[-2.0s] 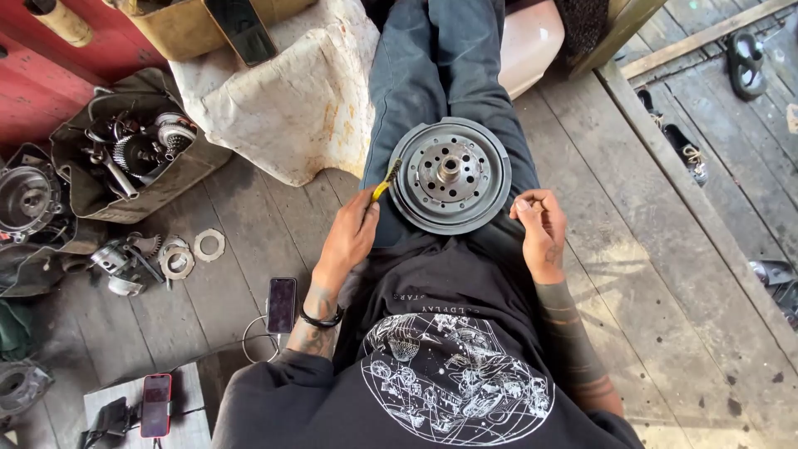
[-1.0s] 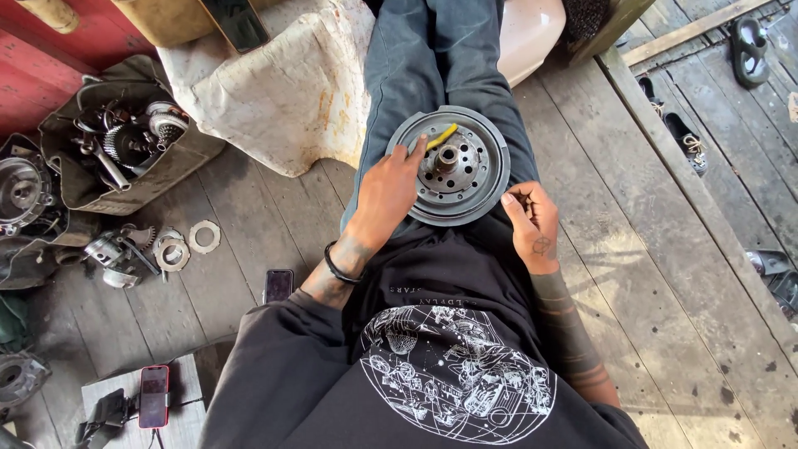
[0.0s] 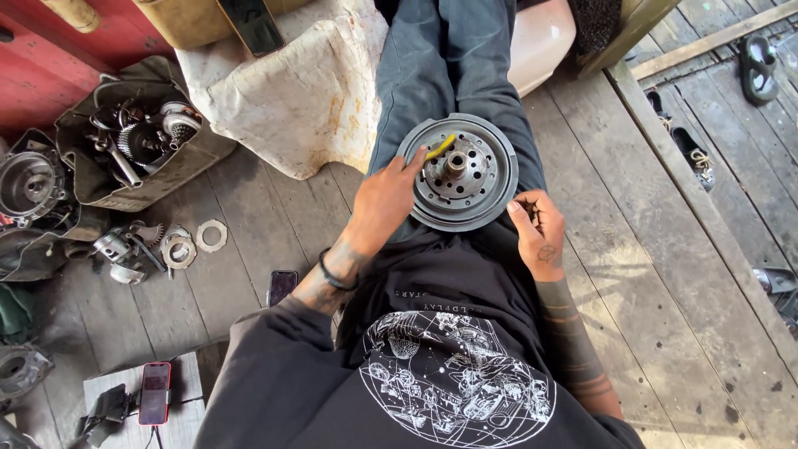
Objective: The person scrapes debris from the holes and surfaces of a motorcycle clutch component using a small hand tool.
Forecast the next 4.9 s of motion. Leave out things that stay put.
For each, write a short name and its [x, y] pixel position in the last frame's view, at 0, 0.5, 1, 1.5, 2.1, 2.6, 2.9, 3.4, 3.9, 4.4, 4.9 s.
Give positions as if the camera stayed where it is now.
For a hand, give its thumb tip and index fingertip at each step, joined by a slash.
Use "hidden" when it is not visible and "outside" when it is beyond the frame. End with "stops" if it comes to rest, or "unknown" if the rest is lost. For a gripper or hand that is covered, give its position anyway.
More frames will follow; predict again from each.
yellow-handled wire brush: [436, 151] [427, 144] [427, 161] [431, 173] [433, 174] [435, 164] [438, 138] [416, 176] [448, 151] [442, 223] [502, 229]
left hand: [401, 176]/[422, 149] [393, 173]/[414, 145] [390, 194]/[412, 164] [402, 205]/[416, 178] [400, 205]/[419, 178] [405, 193]/[420, 166] [407, 165]/[424, 139] [390, 203]/[402, 176] [419, 176]/[436, 149] [421, 238]/[434, 224] [486, 238]/[504, 225]
right hand: [512, 202]/[511, 207] [512, 202]/[512, 205] [508, 209]/[510, 213] [511, 206]/[512, 212] [512, 205]/[512, 209] [510, 204]/[512, 207] [512, 201]/[512, 205] [508, 203]/[511, 207] [512, 202]/[514, 207] [509, 205]/[513, 208] [494, 245]/[478, 236]

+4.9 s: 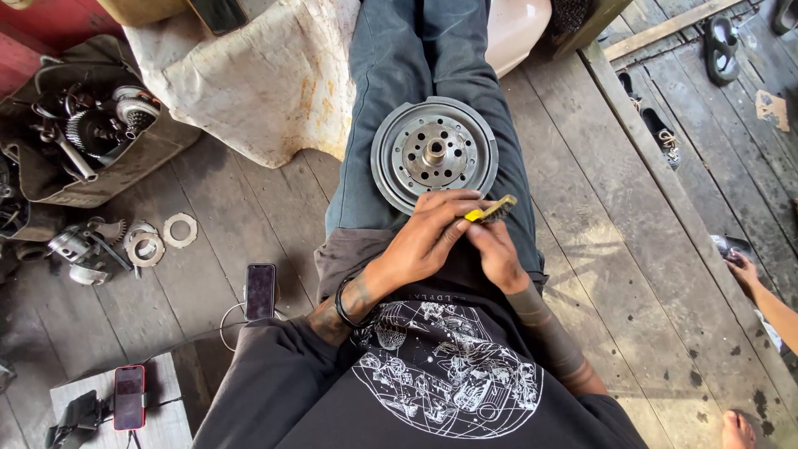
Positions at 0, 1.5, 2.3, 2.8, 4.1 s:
yellow-handled wire brush: [480, 213] [499, 154] [478, 164] [470, 178] [460, 182]
left hand: [465, 223]/[482, 209] [455, 158]/[448, 136] [426, 148]/[440, 135] stops
right hand: [472, 230]/[455, 221] [520, 147]/[516, 169] [467, 164]/[508, 167] [449, 176]/[493, 172] [442, 178]/[483, 176]

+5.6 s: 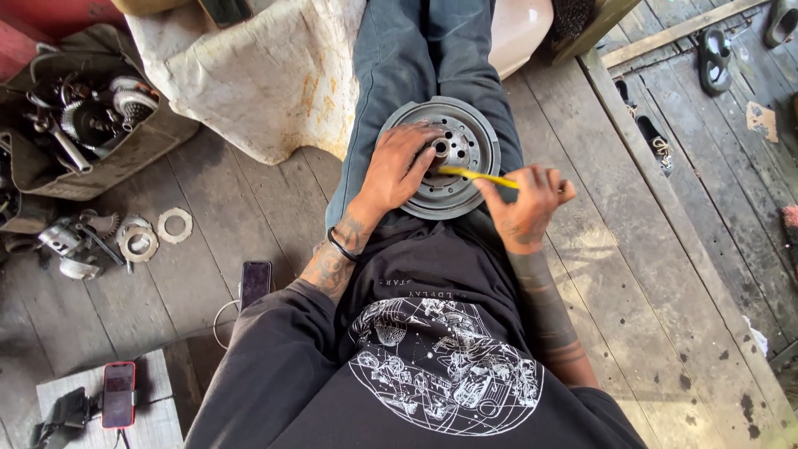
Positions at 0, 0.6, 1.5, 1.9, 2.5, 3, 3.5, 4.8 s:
yellow-handled wire brush: [484, 177] [479, 185] [500, 169] [496, 170] [476, 184] [492, 168] [492, 173] [470, 191]
left hand: [433, 147]/[445, 135] [450, 161]/[443, 135] stops
right hand: [468, 176]/[505, 179] [467, 184]/[502, 187] [489, 169]/[521, 176] [483, 169]/[518, 175] [462, 182]/[497, 181] [479, 168]/[513, 171] [481, 174]/[516, 178] [455, 188]/[489, 189]

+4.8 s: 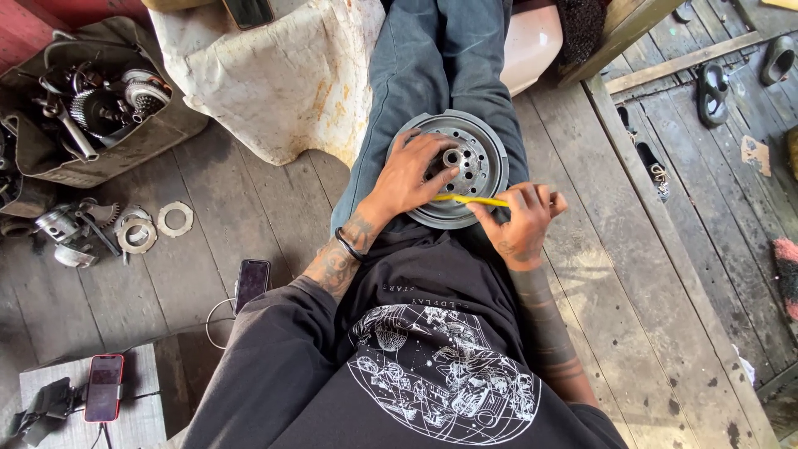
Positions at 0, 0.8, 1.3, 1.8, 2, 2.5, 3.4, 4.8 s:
yellow-handled wire brush: [478, 201] [481, 196] [497, 181] [480, 198] [496, 183] [492, 191] [501, 184] [506, 180]
right hand: [463, 197]/[497, 200] [467, 194]/[500, 197] [485, 184]/[519, 188] [467, 199]/[501, 199] [485, 186]/[518, 192] [477, 192]/[511, 194] [489, 184]/[523, 190] [500, 180]/[526, 188]

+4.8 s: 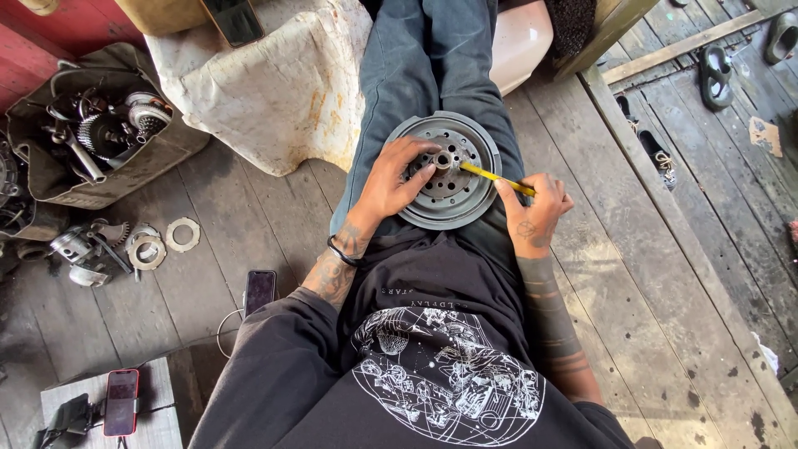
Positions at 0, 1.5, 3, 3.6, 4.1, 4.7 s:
yellow-handled wire brush: [497, 178] [493, 185] [463, 176] [466, 188] stops
right hand: [491, 178]/[519, 185] [484, 183]/[515, 190] [472, 198]/[471, 179] [474, 213]/[474, 194] [464, 217]/[469, 198] [462, 220]/[467, 199]

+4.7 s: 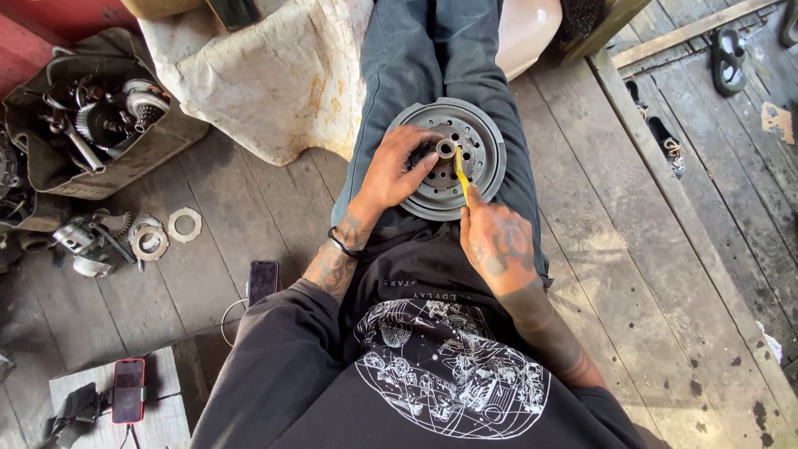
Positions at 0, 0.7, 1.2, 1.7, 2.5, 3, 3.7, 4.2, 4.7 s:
left hand: [438, 154]/[444, 137] [436, 156]/[441, 138] [437, 157]/[440, 139] [438, 156]/[442, 140] [436, 157]/[442, 141] [435, 157]/[439, 142] [425, 147]/[440, 135] [412, 139]/[435, 128] [412, 138]/[433, 127]
right hand: [465, 212]/[470, 190] [460, 191]/[471, 170] [462, 194]/[474, 170] [460, 195]/[469, 173] [477, 210]/[480, 187] [475, 216]/[478, 192] [485, 219]/[482, 192] [489, 204]/[486, 187] [476, 196]/[468, 184]

